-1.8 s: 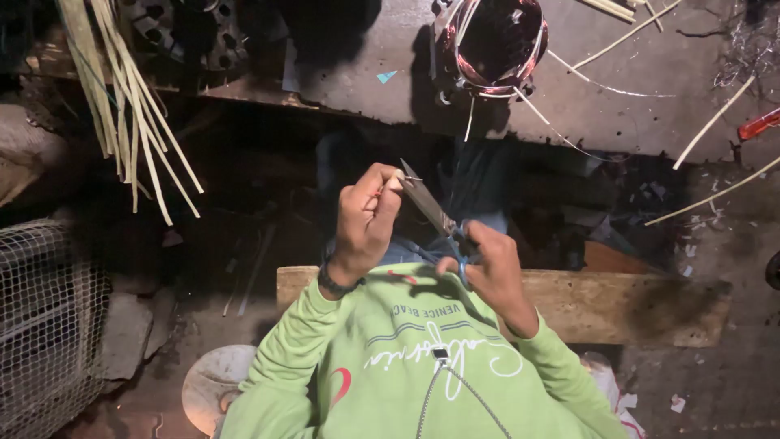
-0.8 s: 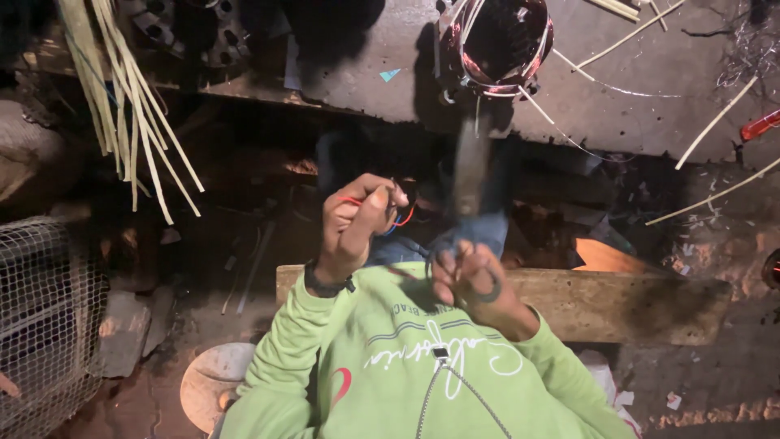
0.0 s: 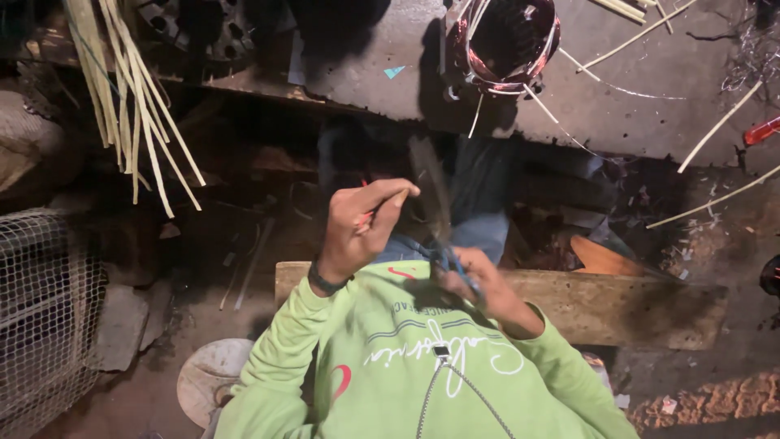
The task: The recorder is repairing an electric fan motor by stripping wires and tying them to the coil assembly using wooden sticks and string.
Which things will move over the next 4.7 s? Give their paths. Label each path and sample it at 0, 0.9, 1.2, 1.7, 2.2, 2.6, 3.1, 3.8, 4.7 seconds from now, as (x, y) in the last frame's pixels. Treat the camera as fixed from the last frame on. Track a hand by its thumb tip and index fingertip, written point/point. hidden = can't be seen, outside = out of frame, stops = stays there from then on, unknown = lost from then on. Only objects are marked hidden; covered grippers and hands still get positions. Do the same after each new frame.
blue-handled scissors: (441, 232) (446, 229) (443, 227) (452, 226) (460, 229) stops
bunch of red, blue and black wires: (367, 218) (381, 173) (386, 173) (396, 174) (402, 178) (412, 183) stops
left hand: (401, 194)/(410, 186) (387, 185)/(403, 159) (389, 191)/(408, 164) (402, 187)/(408, 184) (418, 191)/(422, 187) (411, 185)/(420, 186) (416, 189)/(420, 191) (410, 191)/(411, 194) (407, 192)/(413, 191)
right hand: (444, 282)/(447, 284) (429, 268)/(464, 244) (428, 263)/(467, 250) (433, 261)/(467, 245) (443, 264)/(472, 253) (442, 258)/(480, 246) (456, 246)/(487, 252) (448, 258)/(486, 250) (445, 261)/(477, 252)

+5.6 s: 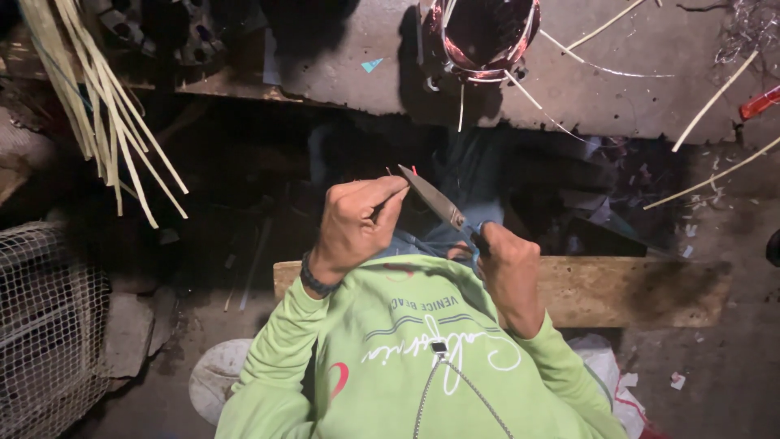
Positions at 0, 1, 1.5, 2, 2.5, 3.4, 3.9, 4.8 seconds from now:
blue-handled scissors: (458, 221) (683, 135) (687, 83) stops
bunch of red, blue and black wires: (400, 178) (398, 181) (367, 196) (272, 230) (190, 176) (422, 195) (436, 185) (437, 150)
left hand: (402, 190)/(406, 178) (405, 196)/(395, 150) (374, 200)/(384, 208) (49, 160)/(47, 173) (28, 168)/(34, 184) (424, 199)/(437, 210) (437, 196)/(446, 184) (442, 147)/(446, 148)
right hand: (470, 244)/(487, 248) (619, 186)/(639, 177) (569, 268)/(545, 217) (381, 286)/(388, 298) (483, 276)/(476, 283) (548, 156)/(545, 147) (464, 190)/(464, 173) (461, 167)/(464, 142)

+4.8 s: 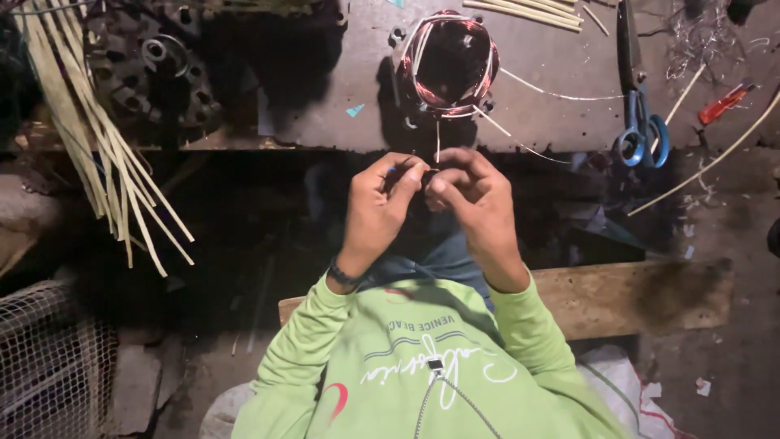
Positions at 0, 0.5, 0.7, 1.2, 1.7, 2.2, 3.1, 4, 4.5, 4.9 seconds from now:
bunch of red, blue and black wires: (412, 172) (424, 162) (426, 160) (422, 158) (419, 163) (411, 172) (410, 181) (412, 170) stops
left hand: (416, 169)/(421, 169) (437, 165)/(441, 163) (442, 161)/(446, 158) (447, 154)/(450, 151) (443, 158)/(444, 157) (434, 161)/(437, 157) (429, 172)/(431, 165) stops
right hand: (436, 185)/(437, 162) (452, 182)/(451, 173) (453, 181)/(452, 172) (459, 180)/(459, 164) (455, 185)/(454, 172) (454, 182)/(453, 169) (441, 176)/(441, 152) (456, 156)/(457, 150) stops

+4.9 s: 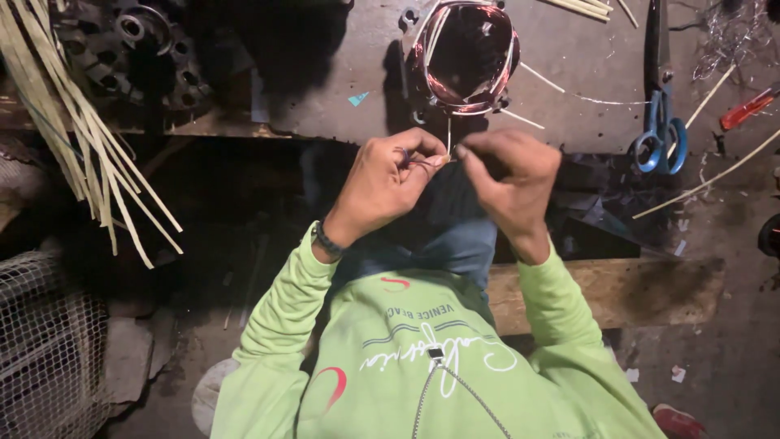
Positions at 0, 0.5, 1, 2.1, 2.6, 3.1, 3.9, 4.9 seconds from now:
right hand: (465, 149)/(470, 139) (449, 188)/(449, 173) (467, 154)/(471, 144) (456, 186)/(454, 170) (462, 172)/(463, 161) (468, 157)/(471, 145) (469, 155)/(472, 145) (453, 150)/(458, 150)

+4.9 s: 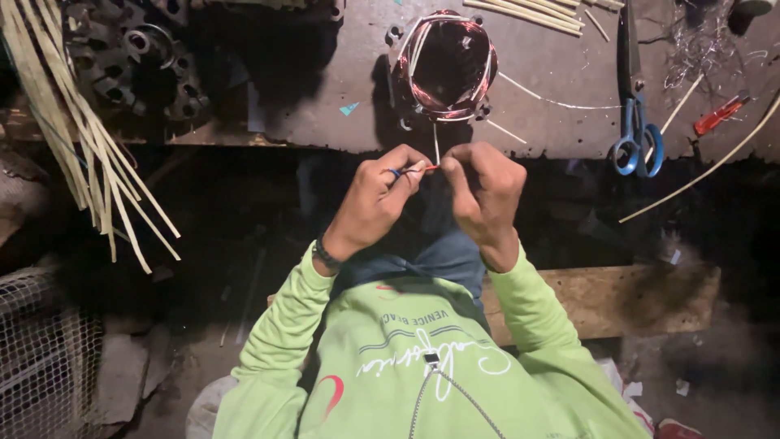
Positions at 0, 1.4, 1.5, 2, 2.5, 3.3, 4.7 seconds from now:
bunch of red, blue and black wires: (409, 171) (365, 156) (369, 157) (430, 194) (420, 196) (431, 193) (453, 178)
left hand: (418, 170)/(426, 171) (373, 152)/(382, 118) (376, 132)/(383, 105) (454, 182)/(482, 189) (427, 183)/(439, 176) (431, 189)/(440, 198) (453, 176)/(457, 174)
right hand: (445, 157)/(449, 157) (449, 156)/(476, 115) (442, 173)/(472, 132) (489, 210)/(503, 187) (480, 232)/(500, 206) (493, 190)/(497, 184) (466, 191)/(468, 180)

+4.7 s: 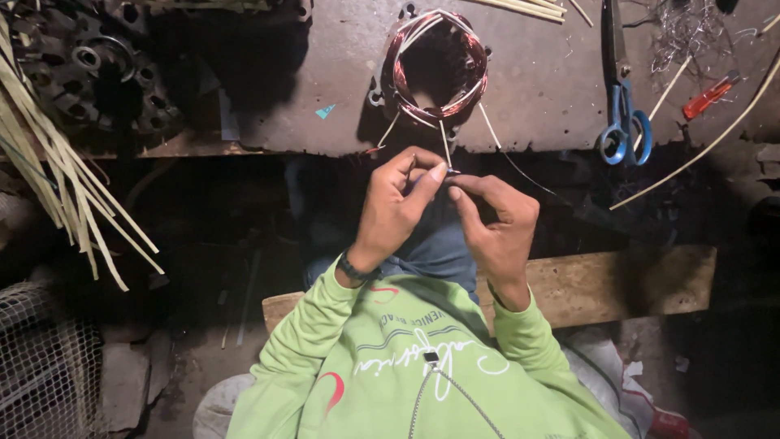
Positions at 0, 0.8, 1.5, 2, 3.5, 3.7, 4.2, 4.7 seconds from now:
bunch of red, blue and black wires: (439, 174) (423, 166) (416, 166) (389, 185) (413, 168) stops
left hand: (439, 172)/(444, 170) (444, 162)/(448, 156) (435, 165)/(438, 165) (413, 177)/(423, 160) (436, 167)/(438, 167) stops
right hand: (453, 188)/(454, 176) (464, 180)/(465, 168) (451, 170)/(457, 160) (448, 148)/(446, 138) (456, 161)/(459, 152) (443, 185)/(445, 174) (455, 162)/(459, 154) (442, 186)/(445, 174)

